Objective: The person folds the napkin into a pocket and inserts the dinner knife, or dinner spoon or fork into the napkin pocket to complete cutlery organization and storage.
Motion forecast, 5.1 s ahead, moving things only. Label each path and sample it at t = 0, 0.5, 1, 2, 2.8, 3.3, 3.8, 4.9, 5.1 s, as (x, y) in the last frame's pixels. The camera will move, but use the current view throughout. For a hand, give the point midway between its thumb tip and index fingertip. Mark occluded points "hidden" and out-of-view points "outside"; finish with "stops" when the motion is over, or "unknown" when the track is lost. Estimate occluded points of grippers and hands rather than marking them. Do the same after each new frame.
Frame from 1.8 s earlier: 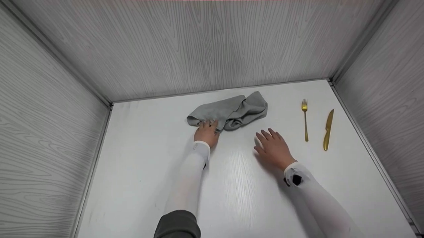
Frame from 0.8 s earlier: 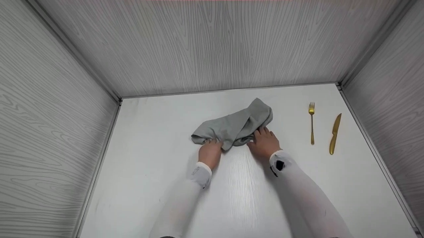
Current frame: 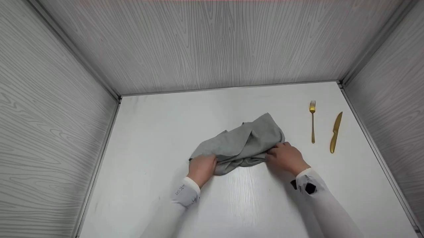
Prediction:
gray cloth napkin: (238, 145) (236, 150) (238, 154) (237, 144) (238, 140) (236, 128) (235, 127) stops
left hand: (213, 158) (189, 131) (181, 130) (199, 134) (206, 143) (204, 129) (215, 147) (211, 134) (209, 130)
right hand: (265, 153) (279, 157) (279, 155) (274, 124) (271, 141) (267, 127) (263, 142) (272, 136) (276, 132)

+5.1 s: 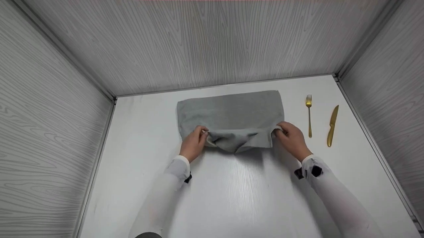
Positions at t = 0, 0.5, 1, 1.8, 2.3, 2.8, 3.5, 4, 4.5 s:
gray cloth napkin: (231, 122) (231, 122) (232, 121) (234, 120) (233, 121) (232, 131) (234, 146) (235, 142) (237, 140)
left hand: (205, 128) (220, 141) (222, 140) (210, 126) (197, 120) (196, 147) (195, 152) stops
right hand: (273, 128) (279, 119) (270, 119) (290, 112) (296, 118) (291, 145) (276, 148) (276, 143) (278, 140)

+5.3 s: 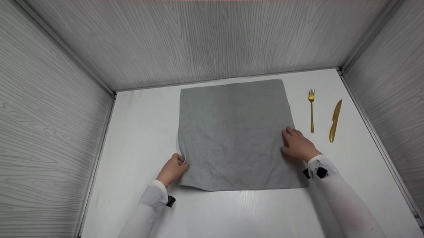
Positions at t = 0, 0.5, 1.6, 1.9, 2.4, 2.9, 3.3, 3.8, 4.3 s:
left hand: (183, 160) (175, 164) unknown

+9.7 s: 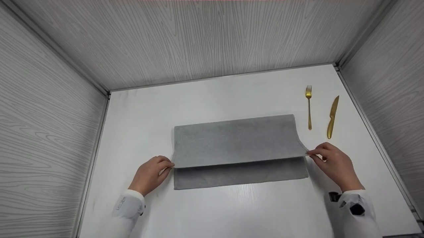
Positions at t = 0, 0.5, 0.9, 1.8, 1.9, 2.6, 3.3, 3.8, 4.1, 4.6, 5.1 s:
gray cloth napkin: (238, 150) (238, 152) (238, 153) (239, 154) (239, 154) (237, 147) (230, 125) (231, 126) stops
left hand: (171, 164) (172, 174) (175, 179) (175, 182) (175, 183) (175, 176) (172, 148) (172, 156) stops
right hand: (307, 153) (304, 167) (302, 170) (304, 169) (304, 170) (301, 165) (290, 136) (292, 136) (292, 139) stops

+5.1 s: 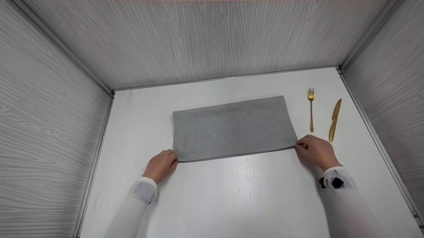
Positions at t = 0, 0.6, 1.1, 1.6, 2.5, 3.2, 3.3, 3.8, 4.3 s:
left hand: (174, 158) (177, 154) (191, 137) (193, 140) (225, 119) (229, 115) (229, 116) (230, 116) (212, 114)
right hand: (293, 144) (291, 140) (274, 127) (277, 133) (239, 116) (231, 113) stops

